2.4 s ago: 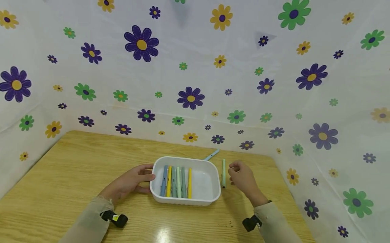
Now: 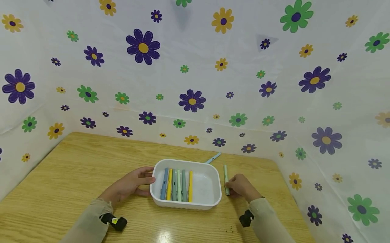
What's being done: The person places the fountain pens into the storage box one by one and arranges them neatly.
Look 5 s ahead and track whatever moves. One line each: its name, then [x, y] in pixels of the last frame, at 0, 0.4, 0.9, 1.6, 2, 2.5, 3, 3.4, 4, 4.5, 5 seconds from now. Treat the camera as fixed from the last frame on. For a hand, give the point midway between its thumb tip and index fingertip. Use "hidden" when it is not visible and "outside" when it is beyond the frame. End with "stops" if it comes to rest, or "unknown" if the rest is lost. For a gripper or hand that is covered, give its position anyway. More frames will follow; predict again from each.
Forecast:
pale green fountain pen: [227, 180] [230, 188] [236, 192] [238, 181] [237, 176] [239, 173] [238, 173] [239, 174] [236, 175] [229, 174] [215, 173]
right hand: [227, 185] [231, 193] [238, 196] [237, 181] [236, 175] [238, 169] [237, 172] [237, 173] [235, 174] [228, 174] [215, 174]

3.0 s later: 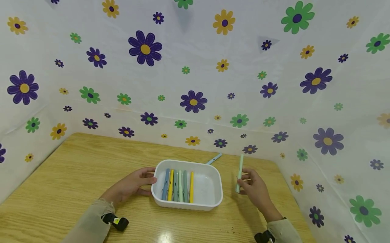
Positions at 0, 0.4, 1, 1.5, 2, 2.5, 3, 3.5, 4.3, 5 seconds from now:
pale green fountain pen: [239, 173] [240, 174] [237, 175] [230, 175] [216, 174] [201, 180] [198, 186] [195, 187] stops
right hand: [239, 173] [239, 174] [236, 175] [229, 175] [216, 174] [202, 180] [199, 189] [197, 191] [201, 186] [224, 168]

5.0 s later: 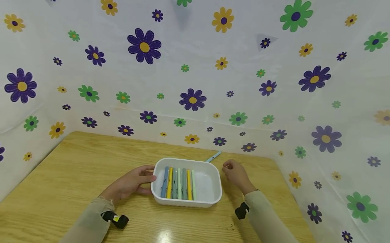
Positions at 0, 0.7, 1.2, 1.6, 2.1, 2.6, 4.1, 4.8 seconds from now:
light blue fountain pen: [213, 157] [214, 158] [215, 163] [219, 166] [232, 178] [234, 183] [236, 187] [235, 186]
right hand: [223, 166] [213, 163] [216, 163] [225, 169] [232, 181] [231, 176] [239, 192] [237, 191]

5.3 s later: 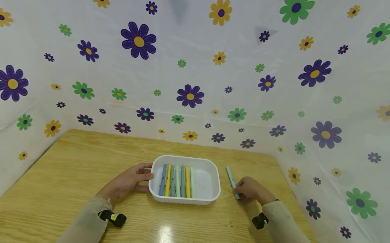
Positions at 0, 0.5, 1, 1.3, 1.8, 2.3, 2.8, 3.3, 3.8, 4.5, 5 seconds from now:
light blue fountain pen: [232, 183] [233, 182] [233, 182] [234, 183] [236, 187] [237, 184] [236, 173] [235, 169] [237, 166] [237, 170] [235, 170]
right hand: [234, 190] [234, 189] [234, 189] [236, 190] [239, 193] [237, 187] [235, 174] [234, 171] [236, 165] stops

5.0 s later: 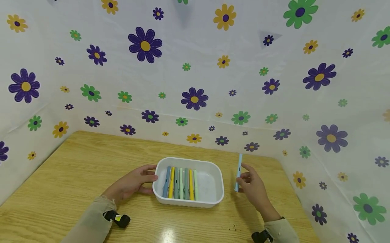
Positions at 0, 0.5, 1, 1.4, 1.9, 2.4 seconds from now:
light blue fountain pen: [239, 173] [238, 172] [232, 170] [219, 170] [204, 182] [200, 184]
right hand: [239, 169] [237, 169] [231, 171] [219, 168] [205, 181] [203, 185]

